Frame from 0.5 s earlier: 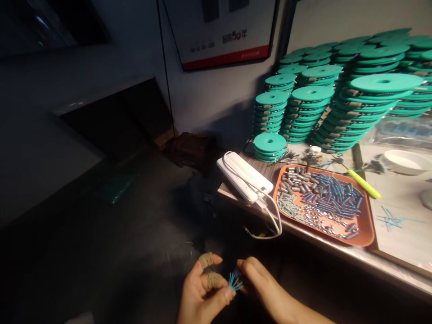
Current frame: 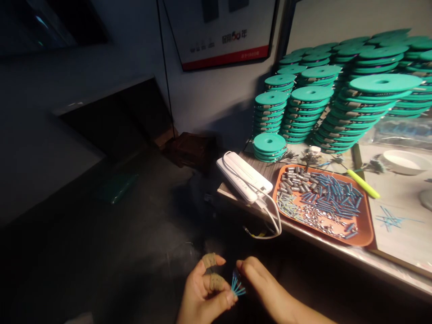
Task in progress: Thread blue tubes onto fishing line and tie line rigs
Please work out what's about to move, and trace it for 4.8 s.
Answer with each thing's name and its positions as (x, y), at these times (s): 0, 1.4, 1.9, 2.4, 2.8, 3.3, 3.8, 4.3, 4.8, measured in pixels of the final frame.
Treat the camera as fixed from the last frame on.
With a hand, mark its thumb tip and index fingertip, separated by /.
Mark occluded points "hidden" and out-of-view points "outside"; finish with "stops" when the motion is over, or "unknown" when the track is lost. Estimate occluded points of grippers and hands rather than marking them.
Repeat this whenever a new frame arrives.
bunch of thin blue tubes: (237, 287) (231, 282) (250, 304) (250, 320) (241, 267) (243, 261) (240, 259) (236, 256) (235, 254)
lighter with red button: (239, 275) (254, 264) (253, 273) (251, 273) (262, 252) (263, 253) (265, 254) stops
left hand: (237, 292)/(224, 264) (233, 284)/(219, 258) unknown
right hand: (236, 258)/(248, 285) (227, 279)/(232, 282) (242, 293)/(245, 314) (247, 318)/(243, 317) (237, 264)/(242, 270) (240, 262)/(247, 274) (238, 255)/(242, 271) (236, 258)/(236, 262) (238, 254)/(236, 262)

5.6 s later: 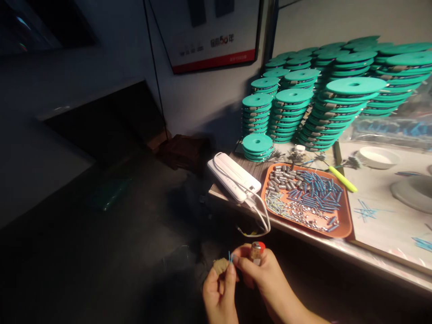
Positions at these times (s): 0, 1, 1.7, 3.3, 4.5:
bunch of thin blue tubes: (230, 258) (227, 256) (228, 258) (225, 268) hidden
lighter with red button: (257, 253) (256, 251) (255, 250) (238, 267) (184, 290)
left hand: (236, 264)/(238, 263) (230, 261)/(231, 273) (232, 265)/(234, 277) (221, 271)/(221, 293) unknown
right hand: (230, 256)/(233, 265) (229, 255)/(232, 265) (229, 251)/(229, 258) (236, 250)/(244, 284) (179, 272)/(192, 297)

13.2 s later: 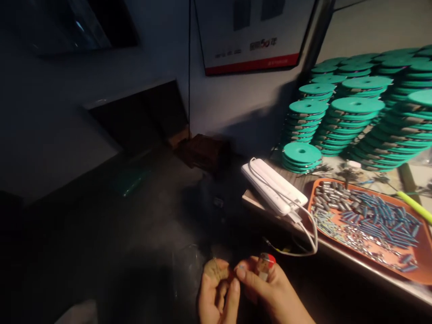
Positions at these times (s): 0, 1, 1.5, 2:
lighter with red button: (265, 266) (262, 274) (263, 275) (263, 269)

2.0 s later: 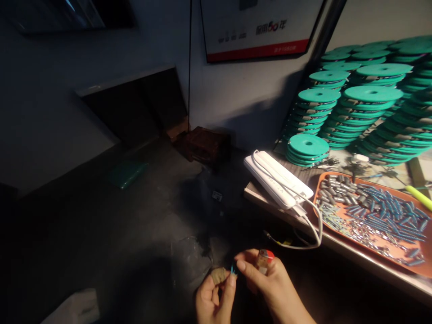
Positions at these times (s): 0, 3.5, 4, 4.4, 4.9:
bunch of thin blue tubes: (233, 269) hidden hidden hidden (248, 317)
lighter with red button: (265, 261) (243, 279) (243, 279) (246, 268) (252, 277)
right hand: (236, 260)/(236, 267) (244, 258)/(250, 293) (240, 258)/(251, 297) (243, 246)/(244, 289) (245, 307)/(250, 311)

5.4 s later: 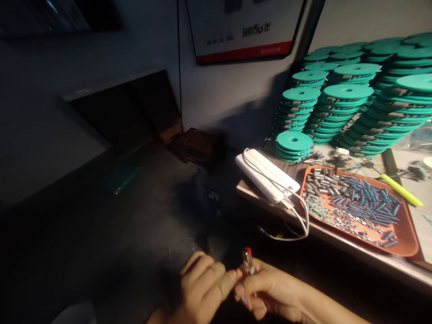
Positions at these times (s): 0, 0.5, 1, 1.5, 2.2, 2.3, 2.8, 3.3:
bunch of thin blue tubes: (243, 299) (233, 267) (234, 262) (234, 262) (230, 260) (229, 259) (228, 258) hidden
lighter with red button: (248, 262) (252, 253) (254, 255) (256, 258) (259, 258) (259, 258) (259, 257) (252, 256)
left hand: (227, 284)/(239, 281) (239, 274)/(240, 279) (239, 274)/(240, 279) (239, 272)/(239, 284) (233, 268)/(234, 274) (231, 268)/(233, 270) (228, 267)/(229, 270) (238, 277)/(240, 283)
right hand: (236, 295)/(237, 297) (230, 260)/(238, 273) (229, 261)/(235, 269) (229, 269)/(235, 272) (230, 258)/(231, 268) (230, 258)/(232, 269) (229, 260)/(233, 270) (229, 265)/(233, 269)

